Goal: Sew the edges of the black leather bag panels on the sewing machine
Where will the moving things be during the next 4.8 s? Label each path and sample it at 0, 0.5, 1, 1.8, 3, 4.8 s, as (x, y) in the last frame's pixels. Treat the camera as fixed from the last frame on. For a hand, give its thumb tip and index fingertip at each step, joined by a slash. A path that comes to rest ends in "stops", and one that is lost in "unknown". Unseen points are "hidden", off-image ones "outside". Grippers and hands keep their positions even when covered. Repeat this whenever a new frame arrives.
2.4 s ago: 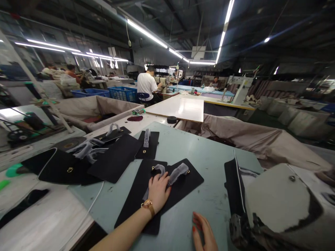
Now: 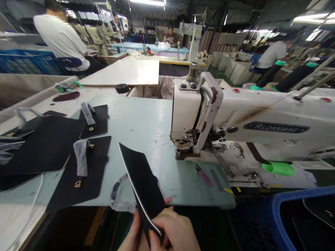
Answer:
black leather bag panel with wrapped handle: (142, 188) (147, 183) (136, 172) (165, 150) (166, 152) (155, 142)
left hand: (137, 204)/(164, 202) (132, 218)/(140, 219) (140, 178)/(146, 180) (171, 142)/(167, 142) (169, 149)/(169, 150) (167, 154)/(165, 151)
right hand: (151, 231)/(151, 236) (104, 243)/(113, 225) (141, 205)/(142, 196) (177, 157)/(172, 165) (174, 156)/(167, 167) (173, 154)/(171, 168)

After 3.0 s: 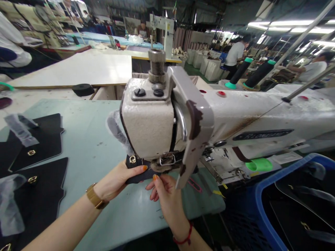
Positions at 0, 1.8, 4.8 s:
black leather bag panel with wrapped handle: (144, 169) (128, 161) (115, 186)
pink thread snips: (194, 184) (194, 184) (138, 166)
left hand: (147, 166)/(149, 166) (145, 174)/(144, 168) unknown
right hand: (155, 173)/(148, 189) (153, 171)/(153, 190) (142, 173)/(142, 174)

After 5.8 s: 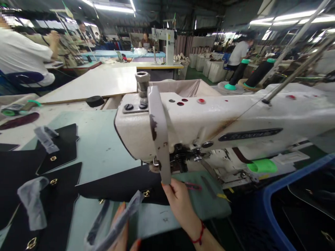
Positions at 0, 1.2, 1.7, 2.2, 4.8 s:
black leather bag panel with wrapped handle: (125, 188) (123, 188) (121, 183) (117, 189) (137, 174)
right hand: (163, 181)/(166, 194) (162, 174)/(161, 185) (163, 189)/(165, 207) (161, 190)/(161, 204) (159, 171)/(159, 185)

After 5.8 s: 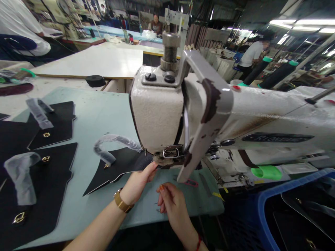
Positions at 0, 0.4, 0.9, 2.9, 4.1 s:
black leather bag panel with wrapped handle: (120, 169) (120, 166) (119, 175) (150, 207) (148, 209)
right hand: (161, 185)/(157, 193) (160, 194)/(155, 202) (160, 196)/(156, 205) (161, 201)/(157, 199) (162, 194)/(160, 205)

